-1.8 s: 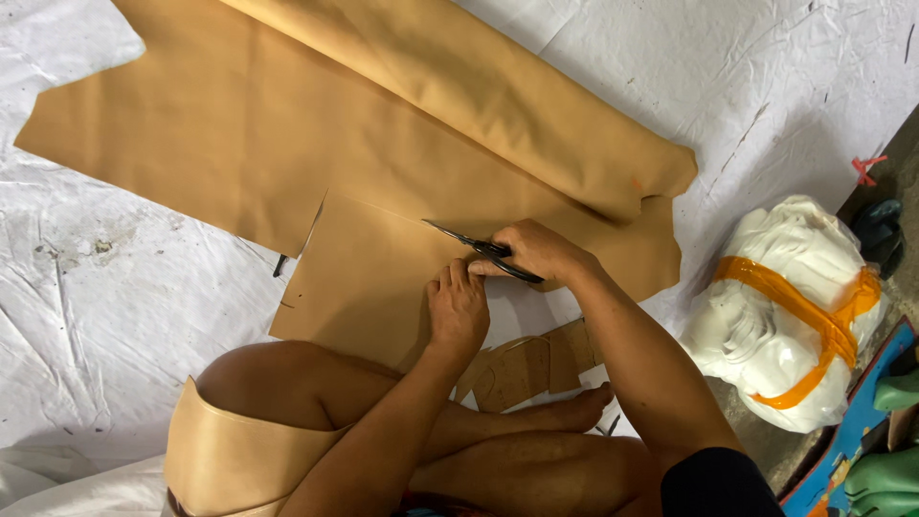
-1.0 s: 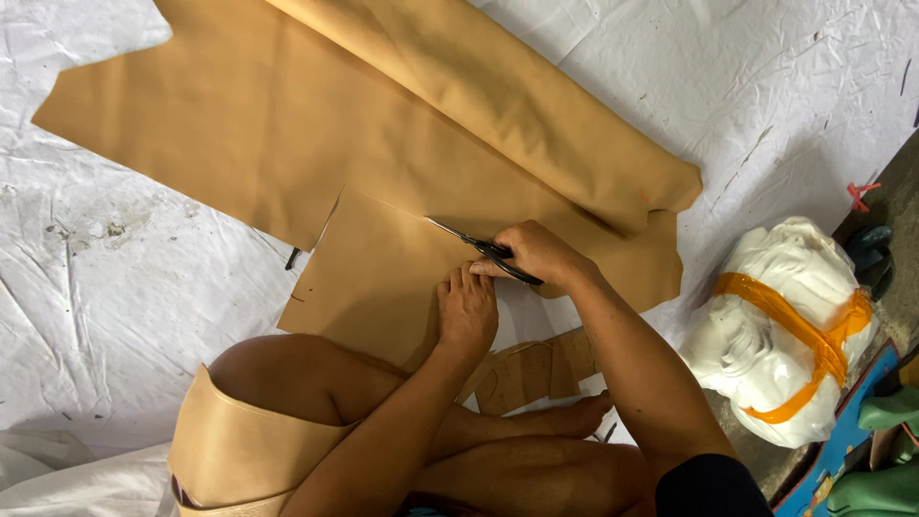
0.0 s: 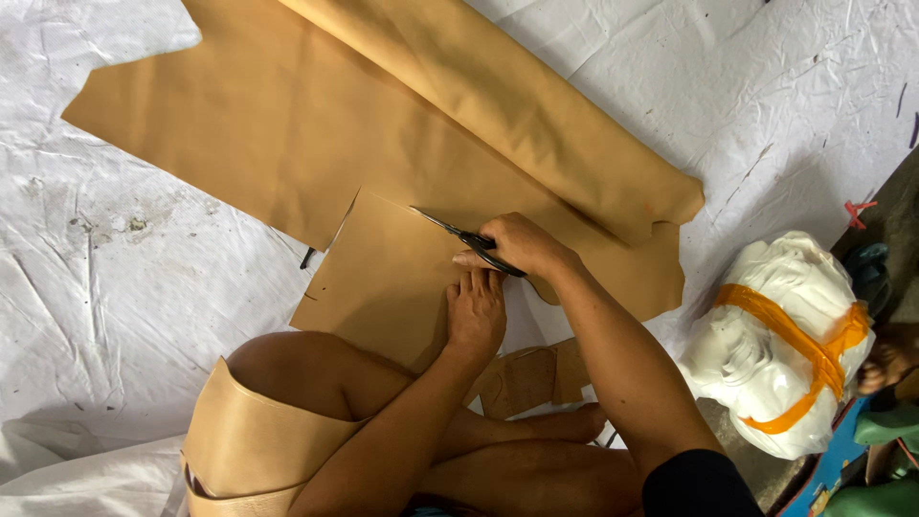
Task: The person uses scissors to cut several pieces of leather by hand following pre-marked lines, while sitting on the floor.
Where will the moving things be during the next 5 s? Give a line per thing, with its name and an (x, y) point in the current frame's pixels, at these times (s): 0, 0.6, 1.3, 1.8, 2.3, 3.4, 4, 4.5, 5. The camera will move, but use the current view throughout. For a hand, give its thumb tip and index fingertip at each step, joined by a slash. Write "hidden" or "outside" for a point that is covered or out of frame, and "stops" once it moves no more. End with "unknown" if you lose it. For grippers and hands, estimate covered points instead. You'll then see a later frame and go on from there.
black-handled scissors: (472, 240) (460, 234) (442, 224) (434, 218) (427, 217) (590, 321) (661, 312) (541, 356) (490, 357)
cut tan leather panel: (382, 277) (384, 277) (382, 278) (384, 275) (383, 276) (447, 296) (545, 211) (523, 213) (501, 216)
left hand: (491, 295)/(493, 269) (493, 293)/(492, 273) (492, 294)/(492, 275) (494, 296)/(492, 279) (495, 300)/(492, 277) (421, 305)/(394, 286) (530, 281)/(517, 268) (489, 298)/(478, 269) (474, 289)/(465, 274)
right hand: (461, 268)/(497, 261) (458, 257)/(481, 253) (448, 247)/(471, 245) (436, 241)/(458, 239) (449, 235)/(455, 244) (568, 340)/(587, 349) (637, 309)/(634, 332) (524, 351)/(522, 382) (470, 358)/(465, 380)

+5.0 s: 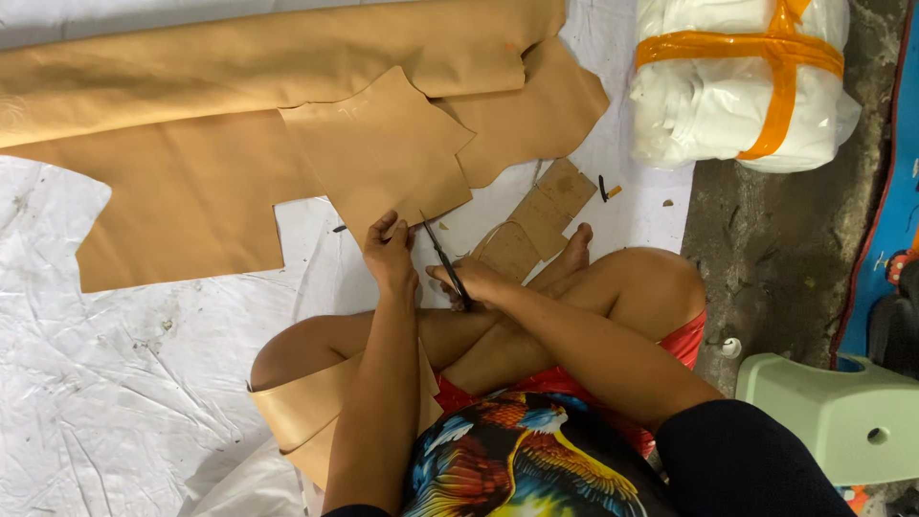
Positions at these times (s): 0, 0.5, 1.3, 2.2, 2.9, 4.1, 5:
black-handled scissors: (444, 261) (432, 261) (432, 259) (428, 254) (420, 244) (407, 224) (397, 212)
cut tan leather panel: (379, 152) (377, 155) (376, 152) (376, 154) (370, 159) (365, 162) (358, 164)
right hand: (423, 272)/(440, 290) (420, 281)/(436, 295) (425, 278)/(436, 296) (419, 267)/(430, 280) (411, 271)/(421, 277) (396, 241)/(413, 253) (379, 220)/(405, 244)

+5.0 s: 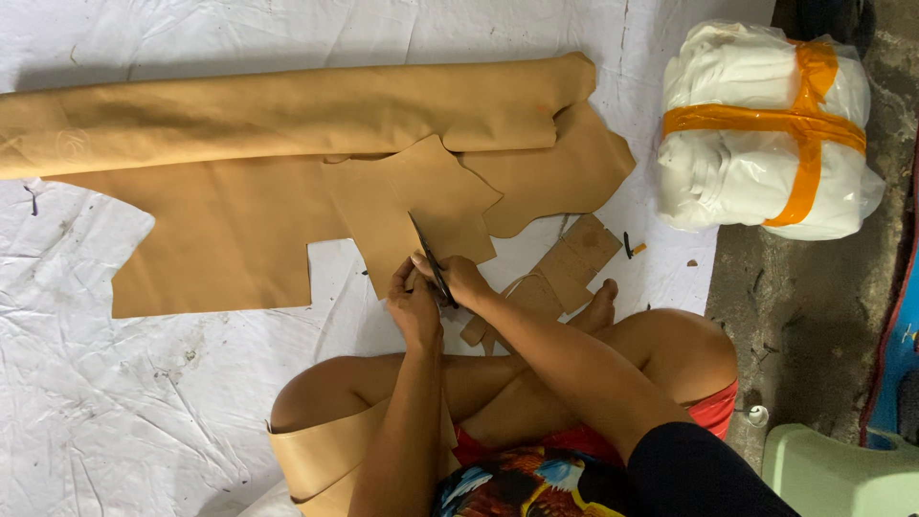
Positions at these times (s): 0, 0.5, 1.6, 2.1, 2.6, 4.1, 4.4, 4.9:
black-handled scissors: (429, 258) (429, 253) (420, 235) (415, 225) (410, 220) (426, 206) (515, 170) (662, 261)
cut tan leather panel: (398, 213) (392, 214) (383, 214) (378, 214) (375, 217) (389, 227) (431, 197) (568, 251)
left hand: (422, 271)/(414, 258) (421, 278)/(414, 259) (418, 278)/(412, 259) (418, 284)/(411, 265) (414, 282)/(407, 261) (417, 275)/(408, 254) (472, 310)/(457, 262) (598, 417)/(502, 295)
right hand: (412, 267)/(434, 290) (409, 257)/(436, 286) (401, 238)/(435, 267) (399, 238)/(427, 262) (391, 227)/(424, 255) (394, 201)/(414, 229) (460, 182)/(486, 192) (544, 269)/(571, 271)

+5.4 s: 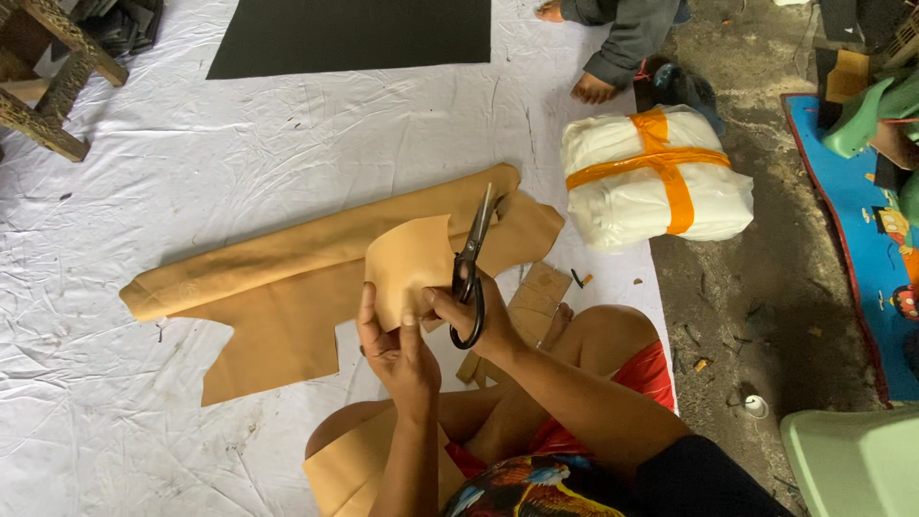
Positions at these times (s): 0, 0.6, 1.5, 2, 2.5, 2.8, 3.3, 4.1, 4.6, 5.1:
black-handled scissors: (470, 263) (440, 346) (437, 351) (436, 340) (439, 322) (455, 322) (505, 308) (466, 329) (422, 337) (390, 360)
cut tan leather panel: (408, 266) (369, 278) (368, 285) (373, 290) (391, 296) (409, 309) (424, 331) (369, 369) (345, 412) (305, 445)
left hand: (411, 315)/(371, 286) (381, 312)/(356, 289) (381, 319)/(358, 297) (390, 325)/(351, 305) (409, 327)/(379, 303) (430, 340)/(404, 311) (441, 360)/(399, 322) (299, 381)/(249, 369) (272, 446)/(265, 437) outside/(240, 474)
right hand: (418, 294)/(432, 293) (424, 367)/(428, 349) (423, 360)/(442, 366) (423, 352)/(441, 359) (431, 337)/(442, 346) (436, 338)/(456, 342) (471, 334)/(484, 332) (442, 360)/(453, 363) (406, 372)/(426, 373) (370, 399)/(390, 402)

